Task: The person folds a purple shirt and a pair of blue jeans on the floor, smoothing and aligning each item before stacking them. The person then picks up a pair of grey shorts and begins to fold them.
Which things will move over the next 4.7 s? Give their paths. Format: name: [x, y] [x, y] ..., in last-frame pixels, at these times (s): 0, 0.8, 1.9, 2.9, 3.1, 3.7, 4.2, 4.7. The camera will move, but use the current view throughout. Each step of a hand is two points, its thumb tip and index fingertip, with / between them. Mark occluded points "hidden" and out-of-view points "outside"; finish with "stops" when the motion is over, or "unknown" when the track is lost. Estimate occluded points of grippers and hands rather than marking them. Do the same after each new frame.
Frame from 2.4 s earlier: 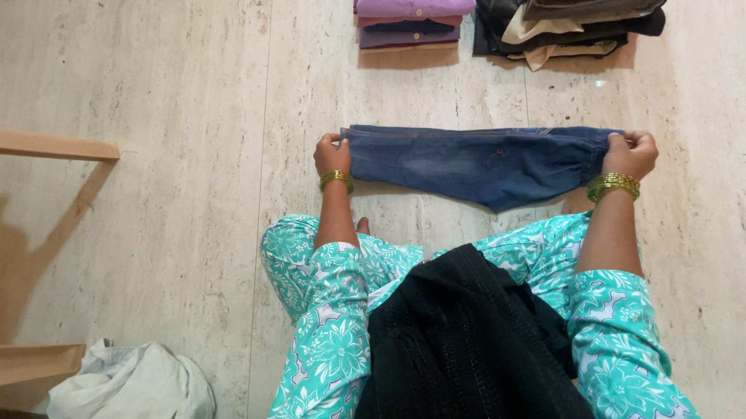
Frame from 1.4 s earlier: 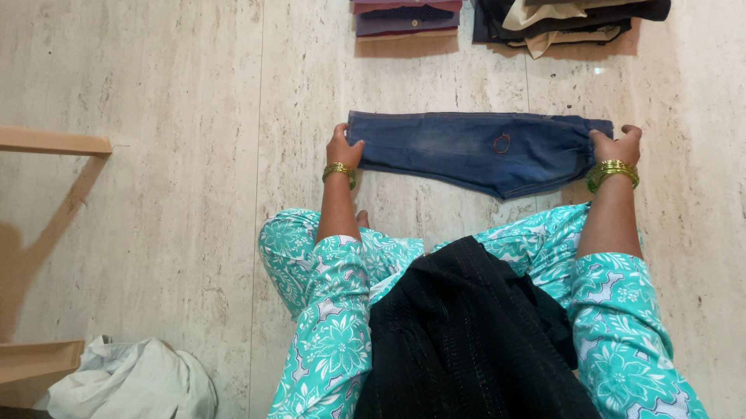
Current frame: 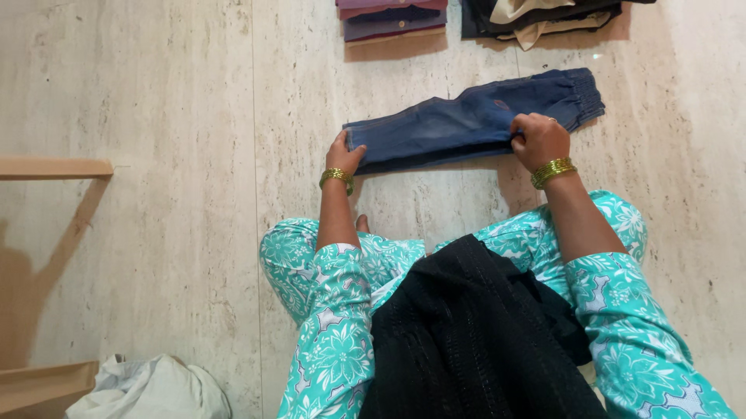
blue jeans: [472, 123] [472, 129] [471, 136] stops
orange rubber band: [502, 105] [502, 105] [502, 105] [502, 105] [502, 105] [502, 105] [495, 125] [543, 102]
left hand: [364, 149]/[344, 130] [362, 154]/[343, 131] [357, 167]/[350, 141] [403, 159]/[387, 128] [426, 176]/[408, 142] [426, 179]/[410, 144] unknown
right hand: [515, 140]/[513, 134] [497, 166]/[499, 153] [503, 168]/[501, 165] [501, 172]/[500, 169] [494, 172]/[500, 169] [502, 141]/[504, 137] [495, 140]/[497, 137] [562, 101]/[561, 103]

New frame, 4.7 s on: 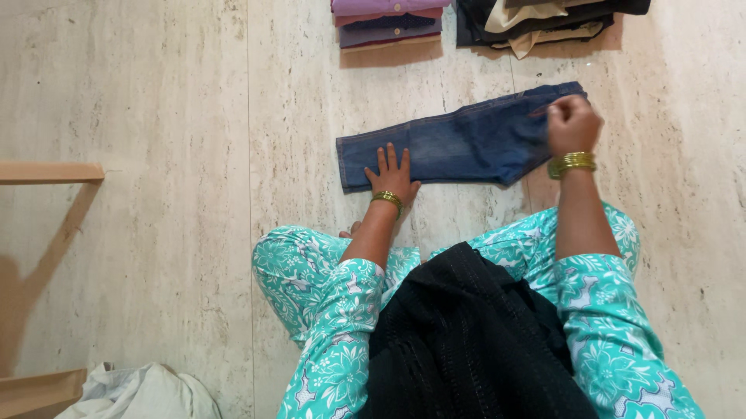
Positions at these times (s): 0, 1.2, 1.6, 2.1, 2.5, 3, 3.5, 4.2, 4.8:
blue jeans: [464, 144] [457, 151] [454, 150] [462, 154] [462, 155] [460, 154] [446, 167] [441, 178] [458, 118]
orange rubber band: [539, 112] [739, 209] stops
left hand: [420, 185]/[405, 150] [399, 170]/[376, 142] [401, 173]/[376, 143] [407, 176]/[383, 144] [410, 177]/[385, 145] [397, 167]/[368, 139] [338, 158]/[323, 152] [332, 154]/[336, 145] [328, 159]/[335, 144]
right hand: [559, 108]/[557, 109] [559, 134]/[583, 128] [552, 118]/[573, 114] [576, 119]/[599, 110] [475, 155]/[483, 118] [527, 135]/[532, 128] [560, 144]/[565, 151] [552, 156]/[551, 154] [610, 144]/[605, 133]

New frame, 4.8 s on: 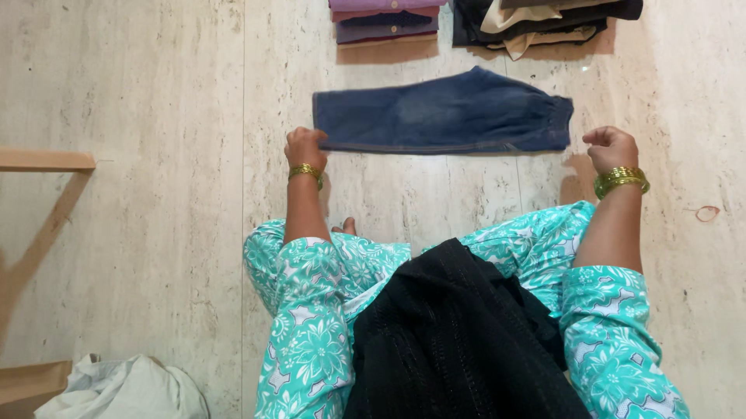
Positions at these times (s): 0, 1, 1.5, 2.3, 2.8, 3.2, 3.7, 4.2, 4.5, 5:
blue jeans: [445, 115] [444, 115] [449, 121] [446, 115] [454, 121] stops
left hand: [317, 151]/[324, 137] [334, 154]/[327, 140] [329, 156]/[326, 149] [322, 137]/[330, 138] [320, 145]/[311, 130] [345, 142]/[337, 125] [426, 175]/[431, 147] [434, 182]/[445, 155] [435, 182]/[446, 161] [422, 167]/[410, 162]
right hand: [592, 144]/[588, 134] [563, 118]/[575, 113] [557, 121]/[576, 124] [547, 128]/[550, 134] [571, 119]/[582, 121] [559, 119]/[572, 110] [492, 149]/[490, 140] [481, 159]/[480, 149] [482, 149]/[485, 146] [483, 159]/[484, 157]

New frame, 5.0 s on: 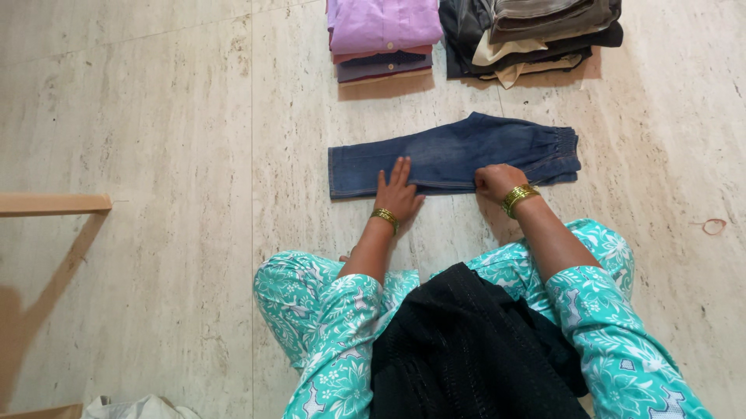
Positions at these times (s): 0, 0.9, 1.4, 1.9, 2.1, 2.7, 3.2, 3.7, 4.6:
blue jeans: [455, 156] [454, 156] [454, 155] [455, 157] [454, 157] [454, 158] [455, 159] [453, 162] [452, 171]
left hand: [423, 198]/[410, 194] [346, 169]/[331, 163] [356, 162]/[352, 173] [354, 173]/[353, 181] [344, 178]/[347, 179] [338, 170]/[317, 166] [442, 202]/[431, 173] [382, 186]/[355, 168] [375, 200]/[350, 176]
right hand: [481, 187]/[482, 185] [480, 187]/[481, 184] [480, 187]/[481, 185] [479, 188]/[480, 182] [478, 188]/[481, 182] [478, 189]/[481, 182] [471, 192]/[480, 179] [508, 176]/[517, 176] [505, 200]/[510, 187]

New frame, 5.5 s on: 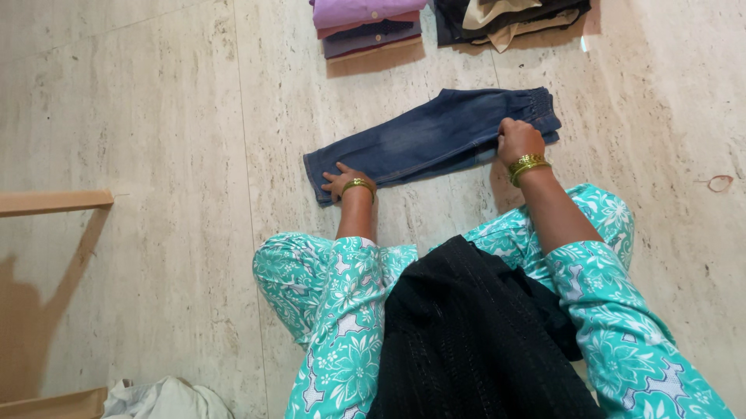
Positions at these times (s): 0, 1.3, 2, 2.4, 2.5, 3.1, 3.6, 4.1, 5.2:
left hand: [373, 186]/[335, 164] [351, 186]/[335, 152] [445, 205]/[451, 175] [443, 201]/[451, 175] [443, 202]/[451, 175] [442, 201]/[449, 173] [442, 200]/[451, 174] [445, 199]/[456, 174] [330, 172]/[318, 168]
right hand: [500, 135]/[501, 132] [485, 164]/[499, 151] [491, 143]/[510, 113] [530, 155]/[539, 150] [550, 146]/[559, 142] [549, 135]/[548, 139] [544, 164]/[555, 164] [529, 132]/[542, 145] [544, 122]/[551, 115]

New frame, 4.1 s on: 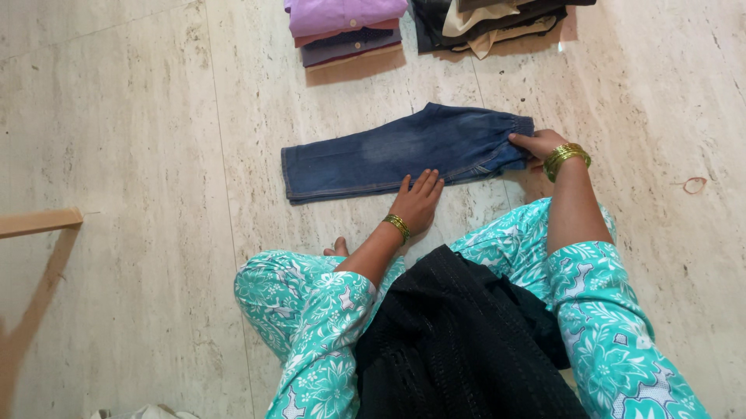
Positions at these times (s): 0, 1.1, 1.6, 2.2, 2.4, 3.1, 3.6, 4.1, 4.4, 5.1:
blue jeans: [411, 149] [419, 149] [427, 149] [462, 135] [464, 135] [467, 140] [468, 140] [465, 137] [453, 142] [448, 143]
left hand: [429, 205]/[440, 180] [313, 181]/[301, 177] [319, 177]/[309, 170] [417, 166]/[422, 142] [428, 177]/[435, 155] [460, 213]/[466, 182] [443, 202]/[430, 172] [433, 198]/[417, 178] [391, 162]/[390, 164] [376, 164]/[370, 164]
right hand: [509, 137]/[522, 149] [523, 127]/[530, 120] [473, 153]/[478, 148] [443, 146]/[438, 153] [438, 148]/[435, 155] [453, 141]/[451, 132] [468, 142]/[478, 116] [438, 181]/[434, 149] [441, 186]/[435, 150] [432, 194]/[426, 154]

